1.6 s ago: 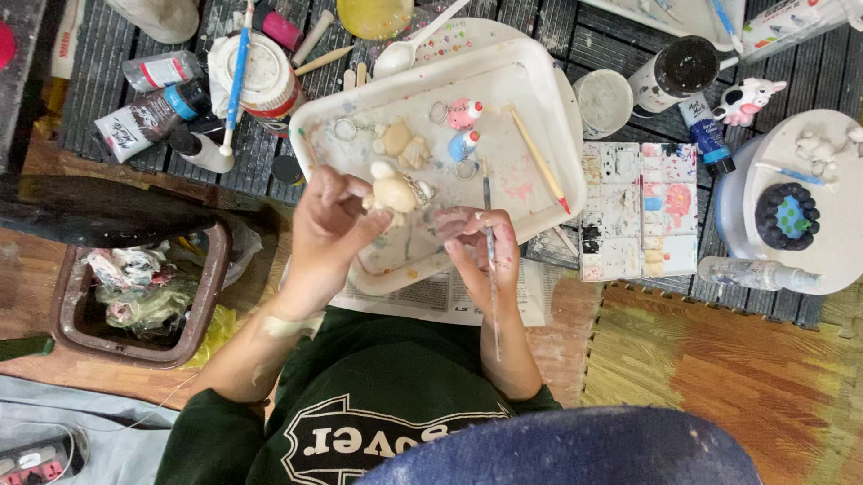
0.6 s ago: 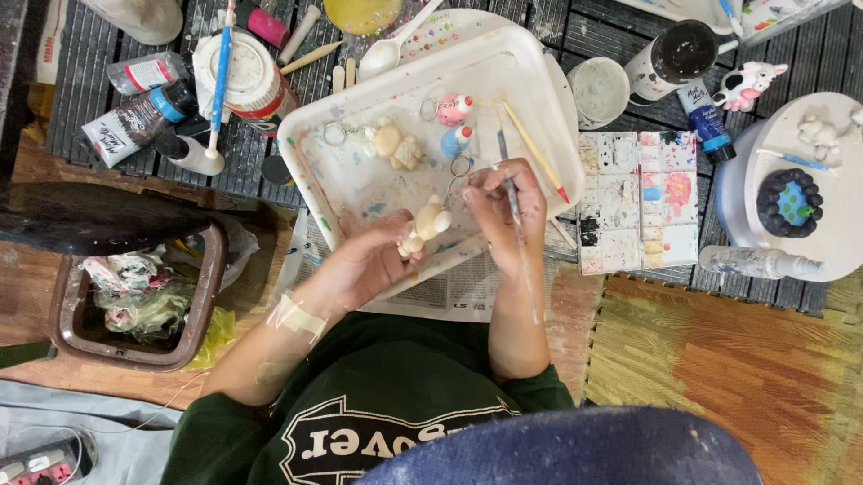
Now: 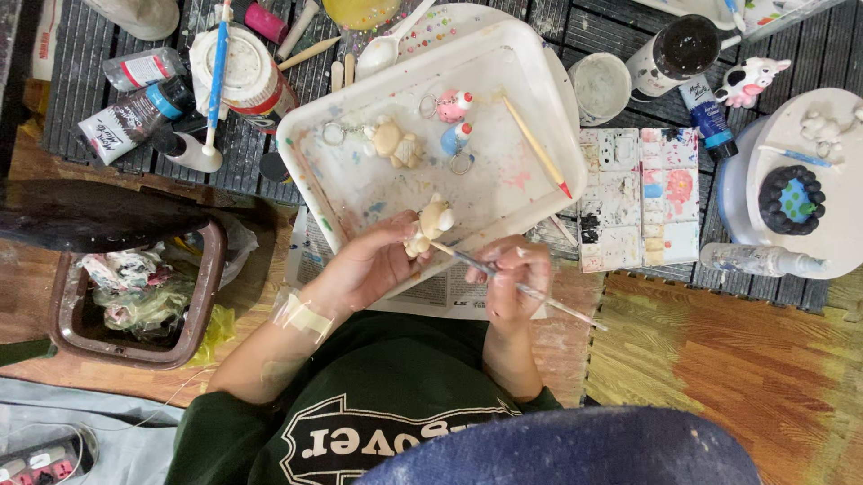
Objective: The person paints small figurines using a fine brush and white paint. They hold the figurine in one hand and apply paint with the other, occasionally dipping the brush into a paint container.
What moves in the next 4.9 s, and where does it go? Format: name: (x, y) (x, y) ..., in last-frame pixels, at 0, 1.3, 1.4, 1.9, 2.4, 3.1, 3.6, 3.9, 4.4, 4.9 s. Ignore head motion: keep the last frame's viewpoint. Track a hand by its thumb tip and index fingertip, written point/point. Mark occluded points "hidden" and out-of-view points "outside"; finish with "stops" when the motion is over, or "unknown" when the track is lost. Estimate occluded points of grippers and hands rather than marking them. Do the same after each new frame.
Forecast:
beige bear figurine keychain: (430, 225) (422, 218) (423, 217) (424, 216) (423, 210) (421, 214) (434, 216) (423, 209) (424, 195) (422, 188)
thin grey paintbrush: (515, 284) (527, 270) (518, 273) (520, 269) (516, 271) (531, 221) (502, 244) (523, 225) (516, 209) (516, 202)
left hand: (410, 228)/(417, 229) (403, 226)/(406, 219) (405, 228)/(407, 221) (408, 225)/(386, 228) (407, 226)/(401, 217) (409, 232)/(370, 216) (418, 229)/(397, 202) (411, 220)/(379, 200) (418, 205)/(389, 177) (352, 213)/(359, 211)
right hand: (506, 271)/(511, 257) (506, 257)/(519, 245) (495, 261)/(509, 250) (491, 256)/(508, 249) (487, 255)/(504, 249) (492, 199)/(498, 194) (458, 233)/(485, 228) (486, 202)/(512, 208) (487, 184)/(508, 188) (490, 185)/(505, 187)

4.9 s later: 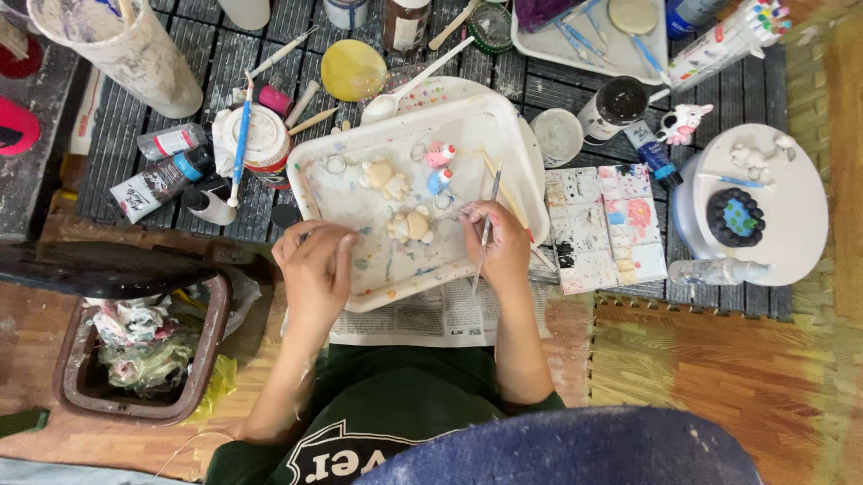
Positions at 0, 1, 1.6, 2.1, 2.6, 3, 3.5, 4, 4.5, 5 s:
thin grey paintbrush: (487, 229) (478, 201) (470, 218) (474, 220) (493, 229) (500, 219) (540, 232) (532, 225) (528, 217) (528, 209)
left hand: (349, 241)/(354, 239) (353, 230)/(288, 179) (353, 236)/(296, 187) (346, 244)/(297, 194) (350, 237)/(314, 190) (346, 241)/(308, 195) (350, 231)/(330, 187) (351, 232)/(339, 194) stops
right hand: (464, 217)/(476, 217) (469, 205)/(472, 183) (477, 213)/(472, 189) (483, 212)/(475, 189) (485, 211)/(477, 199) (482, 205)/(492, 196) (536, 211)/(530, 207) (526, 214)/(524, 211) (515, 206)/(525, 206) (521, 206)/(519, 200)

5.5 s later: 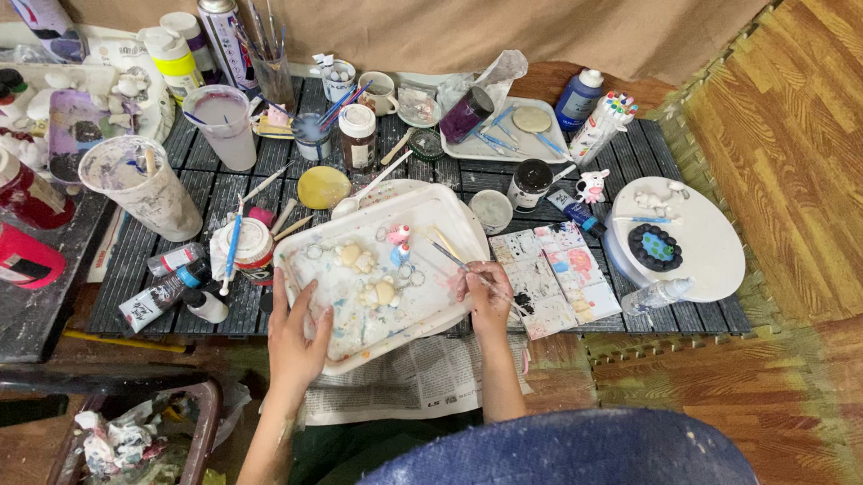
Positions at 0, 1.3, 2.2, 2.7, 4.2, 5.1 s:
thin grey paintbrush: (479, 278) (474, 269) (359, 110) (328, 102) (334, 68) (343, 77)
left hand: (328, 312)/(314, 285) (324, 311)/(312, 283) (327, 308)/(296, 273) stops
right hand: (471, 274)/(473, 271) (478, 271)/(481, 267) (357, 112)/(366, 113) (318, 103)/(327, 100) (324, 68)/(334, 63) (330, 73)/(347, 66)

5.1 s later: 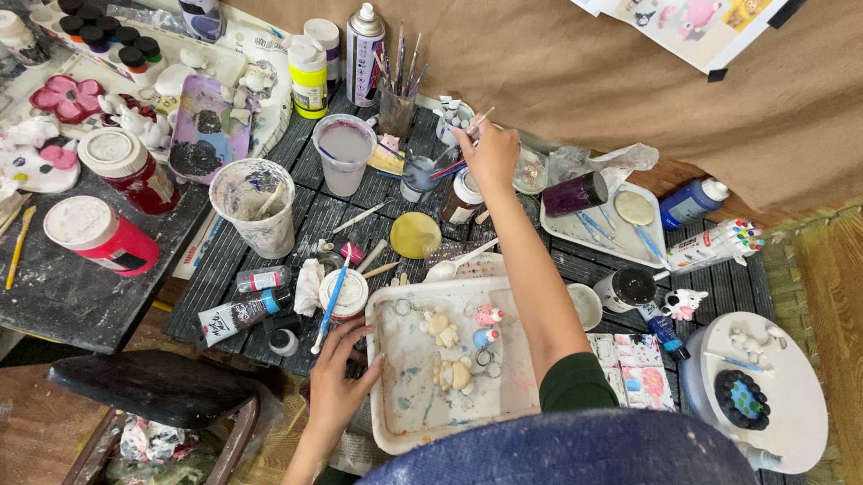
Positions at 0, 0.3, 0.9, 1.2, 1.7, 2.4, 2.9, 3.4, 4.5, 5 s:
thin grey paintbrush: (462, 137) (462, 141) (458, 148) (464, 157) (452, 158) (436, 154) (442, 149) (442, 158) (453, 161) (459, 195)
right hand: (452, 130)/(471, 128) (455, 133)/(466, 137) (459, 146)/(464, 145) (465, 152)/(471, 151) (450, 156)/(456, 151) (429, 155)/(437, 154) (439, 138)/(447, 133) (440, 154)/(440, 157) (455, 158)/(457, 153) (455, 201)/(457, 194)

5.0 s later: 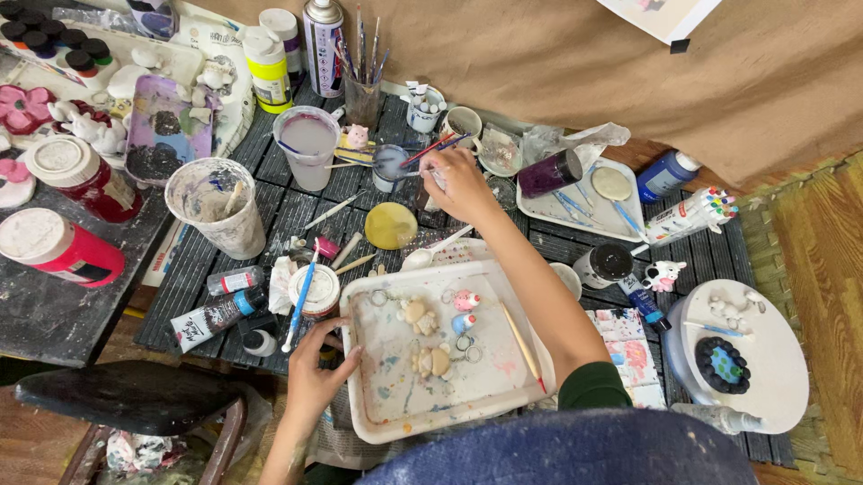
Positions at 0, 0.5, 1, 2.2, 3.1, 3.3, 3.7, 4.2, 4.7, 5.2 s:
thin grey paintbrush: (429, 171) (442, 163) hidden (618, 415) (627, 438) (677, 465) (688, 476) (715, 484) (684, 393) (692, 383)
left hand: (359, 352)/(343, 321) (357, 353)/(341, 323) (357, 356)/(339, 325) (461, 438)/(458, 427) (453, 439)/(455, 429) (455, 443)/(459, 428) (456, 438)/(461, 425) (491, 459)/(500, 423) (491, 447)/(502, 417) (495, 443)/(505, 414)
right hand: (425, 177)/(426, 170) (440, 162)/(441, 165) (446, 165)/(448, 165) (634, 421)/(630, 414) (626, 429)/(624, 424) (678, 452)/(670, 445) (685, 464)/(680, 461) (712, 470)/(708, 466) (681, 386)/(680, 391) (670, 372)/(672, 376)

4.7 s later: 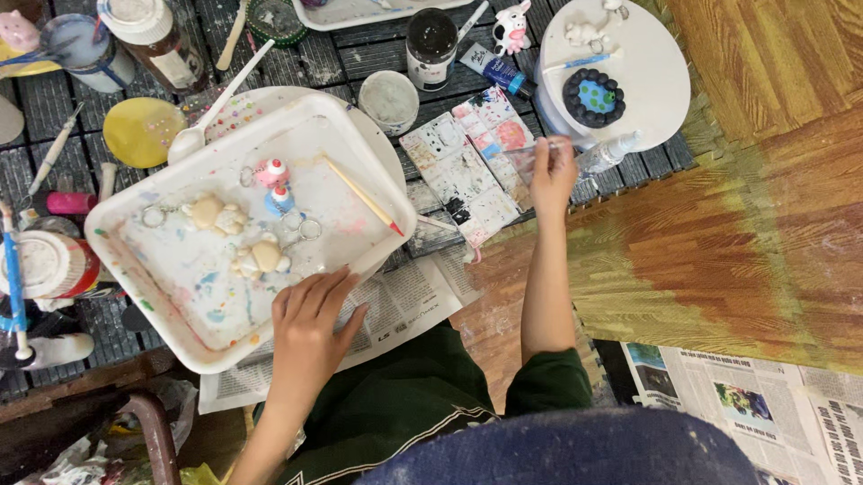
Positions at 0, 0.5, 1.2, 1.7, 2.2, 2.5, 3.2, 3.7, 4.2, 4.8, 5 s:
thin grey paintbrush: (546, 144) (549, 131) (559, 120) (559, 133) (552, 149) (539, 177) (566, 183) (474, 187) (388, 218) (439, 36) (457, 24)
left hand: (361, 308)/(350, 277) (362, 302)/(350, 273) (359, 304)/(347, 276) (356, 305)/(347, 277) (354, 303)/(343, 281) (353, 303)/(342, 280) (350, 307)/(339, 283) (135, 390)/(104, 395) (77, 398)/(38, 417) (175, 366)/(193, 358) (199, 367)/(199, 361)
right hand: (541, 139)/(542, 144) (527, 131)/(530, 134) (533, 125)/(536, 130) (540, 132)/(540, 135) (537, 155)/(536, 149) (527, 173)/(524, 169) (547, 175)/(543, 168) (473, 196)/(466, 183) (383, 234)/(381, 226) (415, 83)/(433, 52) (397, 65)/(425, 19)

